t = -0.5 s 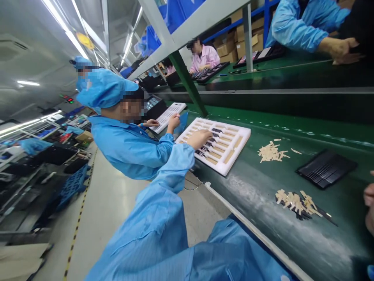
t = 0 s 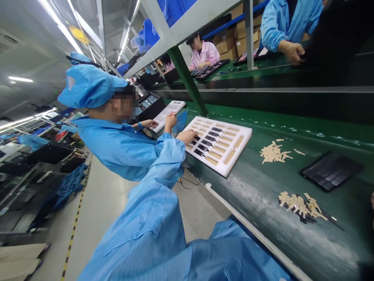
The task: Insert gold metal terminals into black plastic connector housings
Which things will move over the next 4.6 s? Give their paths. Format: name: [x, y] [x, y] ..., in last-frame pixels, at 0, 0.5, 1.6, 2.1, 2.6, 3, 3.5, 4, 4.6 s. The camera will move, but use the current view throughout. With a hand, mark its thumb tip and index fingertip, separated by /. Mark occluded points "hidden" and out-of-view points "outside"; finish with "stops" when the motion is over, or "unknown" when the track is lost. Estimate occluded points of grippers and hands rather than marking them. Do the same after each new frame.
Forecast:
row of black plastic housings: [331, 170] [331, 170] [331, 170] [331, 170] [331, 170] [331, 170] [330, 173] [332, 168] [326, 164]
left hand: [196, 139]/[197, 136] [198, 139]/[198, 135] [243, 152]/[242, 151] [191, 142]/[195, 140] unknown

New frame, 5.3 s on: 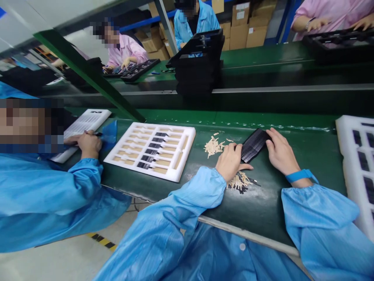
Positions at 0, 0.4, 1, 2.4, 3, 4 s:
black plastic connector housing: hidden hidden hidden [235, 157] [250, 154] [236, 160]
small gold and black terminal strip: hidden hidden hidden [244, 177] [242, 169] [242, 161]
left hand: [251, 167]/[242, 147] [238, 156]/[240, 154] [236, 159]/[235, 160] [239, 163]/[238, 161] [249, 157]/[248, 154] [239, 162]/[239, 164]
right hand: [267, 141]/[264, 132] [272, 142]/[268, 136] [275, 142]/[269, 138] [242, 176]/[249, 178] [243, 174]/[241, 175] [242, 162]/[243, 164]

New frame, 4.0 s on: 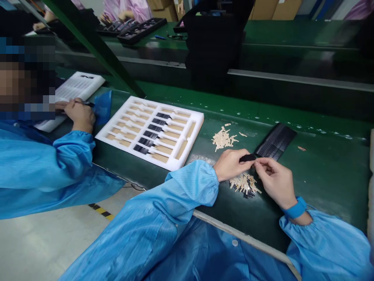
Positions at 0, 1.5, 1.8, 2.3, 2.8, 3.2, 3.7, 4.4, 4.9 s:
black plastic connector housing: [248, 158] [247, 159] [221, 131] [237, 145] [226, 135] [234, 141] [244, 147] [254, 158] [253, 159]
small gold and black terminal strip: [255, 161] [253, 163] [234, 131] [250, 148] [237, 136] [254, 163] [265, 153] [262, 158] [261, 158]
left hand: [251, 162]/[250, 162] [249, 162]/[249, 162] [232, 130]/[230, 133] [254, 148]/[245, 151] [238, 138]/[234, 141] [251, 162]/[249, 158] [243, 153]/[247, 151] [257, 166]/[258, 159] [255, 168]/[259, 160]
right hand: [255, 163]/[254, 163] [257, 163]/[255, 166] [255, 162]/[251, 162] [250, 164]/[247, 165] [262, 159]/[258, 161] [258, 160]/[255, 167] [264, 156]/[267, 154] [256, 160]/[260, 162] [257, 161]/[260, 162]

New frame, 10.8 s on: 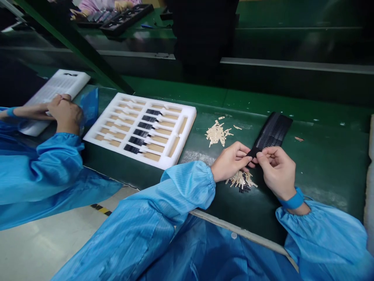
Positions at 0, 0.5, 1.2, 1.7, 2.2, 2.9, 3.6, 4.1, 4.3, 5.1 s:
black plastic connector housing: [253, 153] [256, 154] [260, 155] [260, 156] [259, 159] [258, 155] [281, 102] stops
black plastic connector housing: hidden hidden hidden hidden hidden hidden hidden hidden [245, 145] [242, 133]
left hand: [256, 158]/[248, 154] [257, 156]/[251, 155] [256, 155]/[248, 153] [255, 157]/[250, 155] [256, 157]/[250, 157] [256, 155]/[250, 155] [243, 142]/[245, 150] [257, 148]/[256, 148] [248, 147]/[244, 145] [241, 138]/[241, 135]
right hand: [256, 153]/[261, 155] [260, 155]/[261, 154] [265, 152]/[268, 152] [266, 150]/[268, 154] [263, 153]/[254, 151] [252, 158]/[251, 148] [278, 139]/[271, 140] [292, 138]/[283, 142] [269, 157]/[269, 163] [251, 158]/[255, 156]

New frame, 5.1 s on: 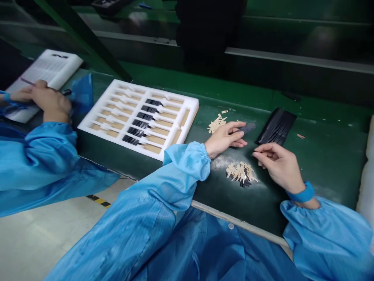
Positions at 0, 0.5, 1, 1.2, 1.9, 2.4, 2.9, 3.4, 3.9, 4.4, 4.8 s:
black plastic connector housing: [245, 128] [247, 143] [245, 141] [243, 143] [249, 145] [249, 146] [232, 127] [245, 141] [245, 139] stops
small gold and black terminal strip: [254, 154] [254, 151] [252, 153] [253, 149] [255, 152] [256, 151] [256, 146] [257, 147] [255, 146] [256, 143] [256, 148]
left hand: [244, 133]/[244, 130] [255, 150]/[247, 152] [251, 151]/[245, 152] [248, 155]/[242, 154] [250, 148]/[255, 146] [248, 151]/[253, 150] [231, 131]/[229, 133] [252, 148]/[247, 148] [251, 142]/[247, 142] [262, 142]/[251, 144] [261, 146]/[251, 147]
right hand: [254, 153]/[257, 151] [258, 154]/[256, 153] [254, 153]/[255, 153] [258, 150]/[255, 147] [257, 149]/[256, 150] [255, 150]/[255, 150] [257, 149]/[257, 150] [259, 150]/[261, 148] [260, 152]/[259, 153] [260, 153]/[252, 151] [262, 149]/[256, 145]

